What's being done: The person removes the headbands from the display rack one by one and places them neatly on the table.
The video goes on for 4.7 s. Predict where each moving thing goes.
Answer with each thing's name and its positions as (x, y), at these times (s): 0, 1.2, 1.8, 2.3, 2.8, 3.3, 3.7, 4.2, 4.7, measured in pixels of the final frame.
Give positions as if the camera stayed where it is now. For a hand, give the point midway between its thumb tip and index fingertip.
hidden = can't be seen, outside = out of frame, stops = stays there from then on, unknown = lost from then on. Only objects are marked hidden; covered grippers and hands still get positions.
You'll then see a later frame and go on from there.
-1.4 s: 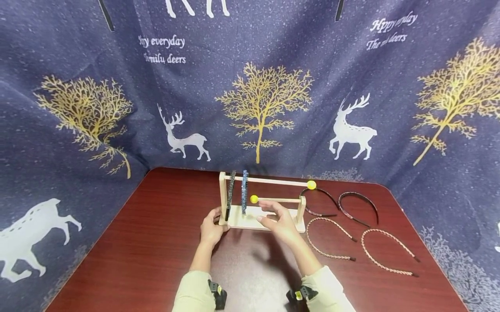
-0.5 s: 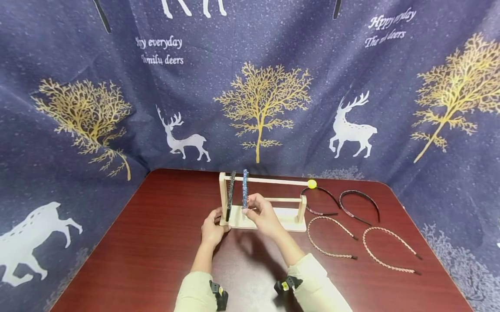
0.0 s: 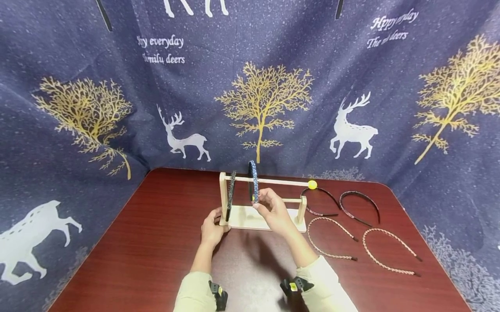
blue beaded headband: (254, 181) (302, 173) (324, 174) (327, 192) (308, 213) (281, 225) (261, 234) (249, 248) (247, 251)
right hand: (254, 202) (299, 196) (318, 197) (324, 216) (309, 239) (285, 252) (268, 260) (258, 270) (252, 273)

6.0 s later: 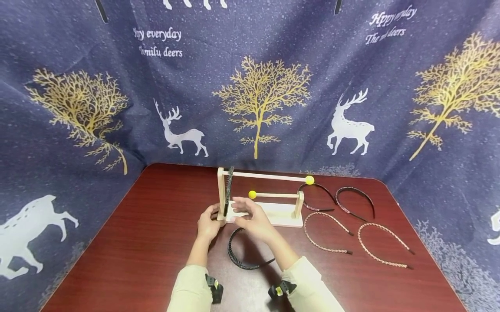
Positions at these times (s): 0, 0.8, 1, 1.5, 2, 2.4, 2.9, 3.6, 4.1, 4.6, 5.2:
dark gray beaded headband: (229, 189) (228, 188) (229, 188) (237, 178) (250, 176) (263, 173) (282, 171) (306, 167) (320, 173) (314, 194) (298, 217)
right hand: (231, 210) (226, 203) (224, 204) (234, 198) (247, 197) (258, 194) (276, 190) (300, 186) (314, 194) (311, 218) (301, 242)

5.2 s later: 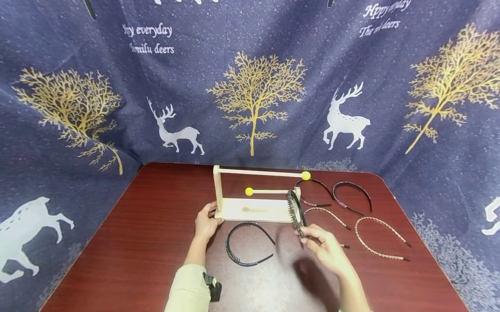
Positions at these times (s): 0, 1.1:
dark gray beaded headband: (295, 213) (294, 242)
right hand: (298, 238) (301, 266)

